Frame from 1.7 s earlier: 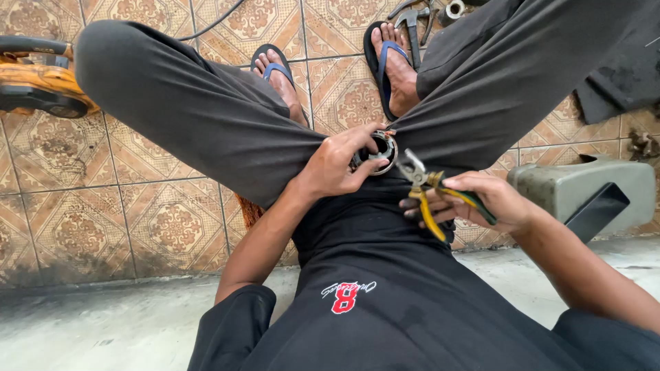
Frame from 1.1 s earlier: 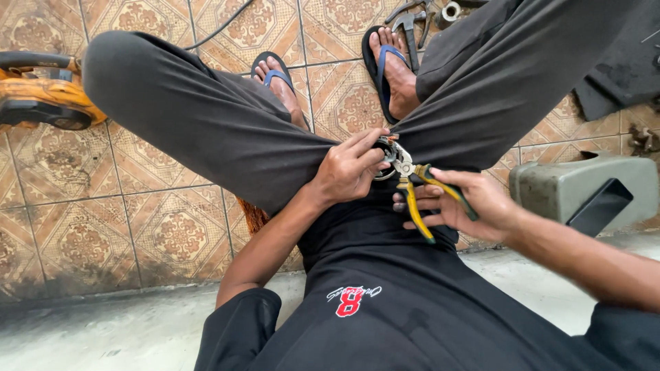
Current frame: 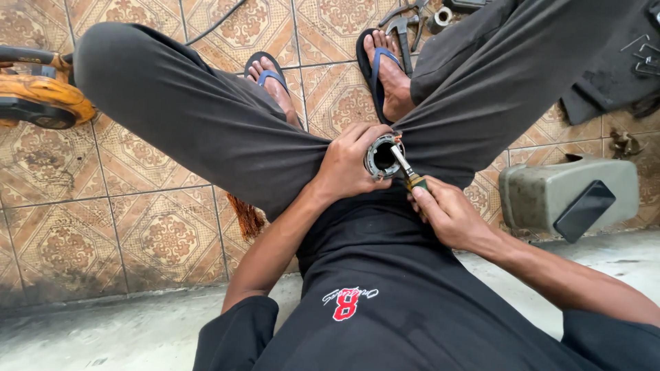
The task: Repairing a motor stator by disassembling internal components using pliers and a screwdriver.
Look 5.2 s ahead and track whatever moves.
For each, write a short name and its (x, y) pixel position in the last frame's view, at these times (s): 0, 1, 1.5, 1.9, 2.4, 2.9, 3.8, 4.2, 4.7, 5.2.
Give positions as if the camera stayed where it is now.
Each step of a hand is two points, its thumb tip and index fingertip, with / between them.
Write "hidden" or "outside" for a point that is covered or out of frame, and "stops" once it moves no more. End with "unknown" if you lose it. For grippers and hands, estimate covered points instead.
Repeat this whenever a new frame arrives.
cylindrical metal motor stator: (385, 157) (387, 118) (399, 96) (386, 98) (373, 104) (366, 96) (339, 59) (321, 84) (337, 75) (344, 76)
yellow and green handled pliers: (411, 177) (435, 129) (446, 91) (444, 86) (437, 86) (429, 75) (369, 124) (344, 155) (367, 132) (379, 147)
left hand: (391, 177)/(392, 130) (389, 146)/(391, 89) (396, 126)/(387, 70) (387, 128)/(392, 81) (387, 123)/(393, 91) (374, 114)/(383, 82) (293, 62)/(318, 51) (291, 85)/(328, 49) (347, 52)/(342, 53) (332, 71)/(355, 40)
right hand: (415, 193)/(416, 214) (448, 150)/(465, 143) (463, 114)/(485, 93) (470, 103)/(486, 70) (458, 99)/(470, 71) (450, 93)/(463, 64) (375, 127)/(366, 132) (339, 175)/(326, 163) (368, 154)/(369, 128) (399, 167)/(354, 161)

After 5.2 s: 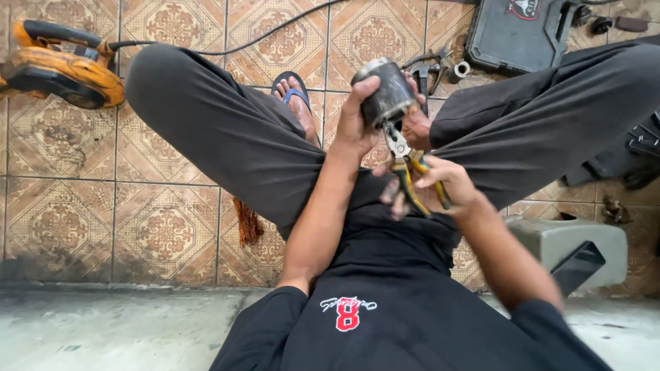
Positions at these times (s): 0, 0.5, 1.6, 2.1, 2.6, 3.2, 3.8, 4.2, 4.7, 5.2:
cylindrical metal motor stator: (384, 92) (367, 92) (351, 98) (364, 95) (328, 88) (322, 85) (332, 88) (335, 87) (356, 88) (322, 81)
yellow and green handled pliers: (405, 162) (387, 164) (393, 120) (397, 134) (411, 152) (374, 138) (369, 129) (370, 121) (385, 122) (425, 113)
left hand: (375, 85)/(398, 63) (356, 76)/(365, 70) (334, 80)/(354, 80) (344, 73)/(360, 73) (301, 72)/(323, 62) (292, 73)/(325, 63) (310, 79)/(336, 66) (320, 78)/(343, 65) (345, 82)/(369, 68) (295, 69)/(318, 61)
right hand: (423, 183)/(378, 171) (412, 198)/(357, 171) (399, 135)/(396, 99) (391, 147)/(395, 154) (414, 142)/(393, 137) (378, 144)/(374, 144) (371, 139)/(364, 145) (372, 125)/(361, 129) (378, 126)/(371, 131) (405, 114)/(402, 121)

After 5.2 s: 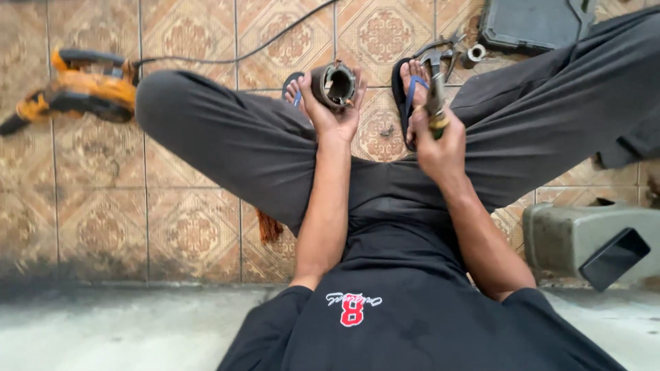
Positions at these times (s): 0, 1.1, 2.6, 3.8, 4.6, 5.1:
cylindrical metal motor stator: (334, 86) (366, 90) (368, 97) (357, 95) (372, 102) (366, 97)
yellow and green handled pliers: (436, 111) (396, 124) (414, 141) (436, 79) (408, 91) (427, 90)
left hand: (306, 76)/(329, 66) (348, 76)/(379, 73) (366, 81)/(368, 79) (330, 79)/(349, 76) (363, 85)/(371, 88) (340, 83)/(372, 78)
right hand: (415, 113)/(414, 120) (397, 123)/(390, 131) (408, 134)/(410, 157) (409, 89)/(416, 70) (397, 102)/(410, 84) (404, 112)/(408, 89)

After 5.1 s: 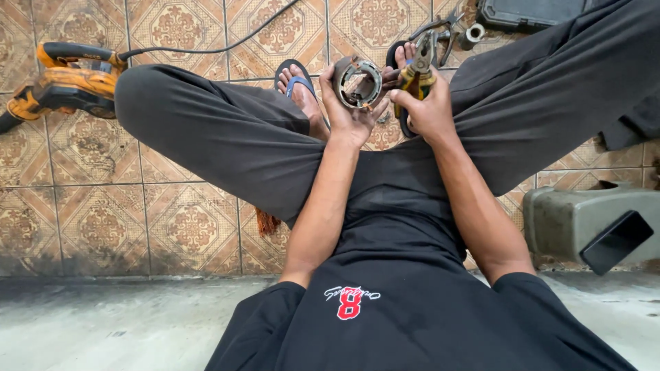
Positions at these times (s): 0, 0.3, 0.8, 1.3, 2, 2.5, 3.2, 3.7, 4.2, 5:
cylindrical metal motor stator: (357, 83) (360, 84) (392, 85) (411, 82) (385, 117) (377, 135) (366, 149) (393, 159) (403, 168) (397, 176)
yellow and green handled pliers: (419, 72) (401, 84) (439, 96) (456, 92) (426, 108) (417, 121) (395, 138) (428, 129) (439, 138) (423, 140)
left hand: (328, 70)/(361, 63) (334, 69)/(354, 60) (353, 69)/(398, 85) (430, 95)/(422, 83) (390, 125)/(381, 119) (376, 147)/(369, 143) (366, 155)/(361, 157) (367, 167)/(364, 103) (380, 178)/(393, 152) (383, 185)/(379, 176)
right hand: (395, 97)/(399, 72) (372, 119)/(395, 53) (388, 120)/(431, 73) (406, 115)/(444, 73) (392, 145)/(410, 101) (382, 168)/(398, 115) (359, 176)/(386, 125) (411, 192)/(404, 123) (408, 202)/(412, 136) (405, 210)/(396, 136)

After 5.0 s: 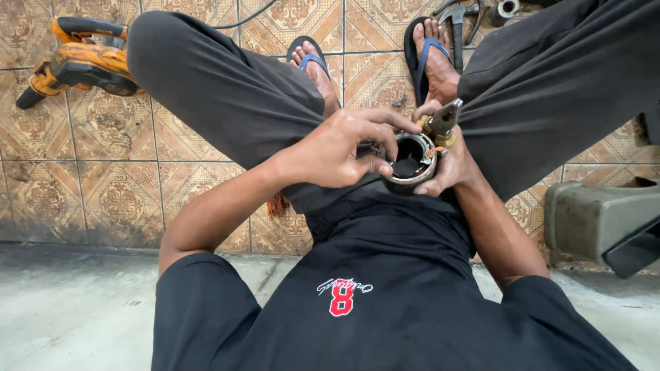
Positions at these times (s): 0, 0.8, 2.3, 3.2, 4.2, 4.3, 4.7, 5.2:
cylindrical metal motor stator: (409, 162) (402, 154) (354, 126) (403, 128) (390, 130) (391, 128) stops
yellow and green handled pliers: (440, 124) (441, 124) (559, 153) (509, 167) stops
thin dark metal screwdriver: hidden hidden hidden (573, 168) (449, 155) (447, 154) (442, 146) (437, 148)
left hand: (393, 171)/(389, 162) (385, 154)/(386, 151) (329, 95)/(377, 99) (372, 102)/(417, 97) (379, 109)/(383, 109) (391, 112)/(385, 103) (399, 116)/(384, 95) (375, 94)/(385, 98)
right hand: (416, 198)/(411, 119) (403, 191)/(411, 119) (507, 153)/(543, 160) (581, 160)/(583, 150) (445, 170)/(464, 178) (443, 170)/(465, 177) (437, 156)/(458, 173) (439, 158)/(459, 179)

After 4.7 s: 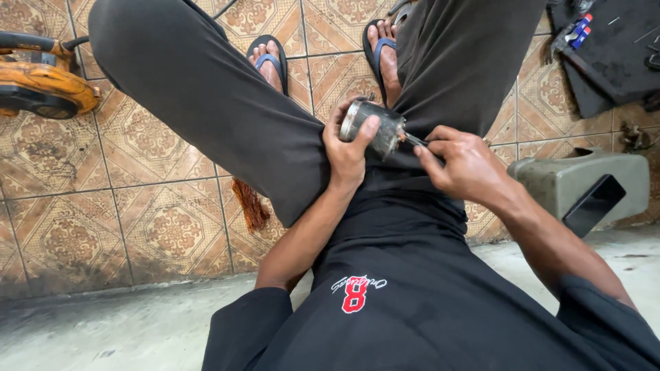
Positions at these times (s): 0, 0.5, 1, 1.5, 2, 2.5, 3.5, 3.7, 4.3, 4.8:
cylindrical metal motor stator: (372, 129) (373, 129) (368, 136) (375, 139) (374, 128) (378, 121) (352, 126) (347, 125) (361, 115) (361, 114)
yellow and green handled pliers: (514, 156) (514, 156) (514, 156) (514, 156) (514, 156) (514, 156) (514, 156) (514, 156) (508, 170) (413, 224)
thin dark metal screwdriver: (421, 143) (417, 146) (407, 158) (413, 156) (414, 150) (424, 150) hidden hidden hidden hidden
left hand: (380, 118)/(362, 99) (353, 99)/(362, 102) (347, 103)/(381, 108) (362, 108)/(376, 109) (364, 100)/(356, 93) (375, 101)/(335, 92) (321, 100)/(362, 102) (321, 102)/(359, 108) (333, 91)/(353, 94) (331, 96)/(355, 89)
right hand: (418, 154)/(438, 167) (421, 155)/(440, 173) (414, 169)/(430, 180) (415, 163)/(433, 173) (420, 162)/(437, 176) (424, 157)/(443, 170) (464, 138)/(466, 135) (473, 147)/(499, 146) (529, 152)/(522, 161) (458, 205)/(456, 203)

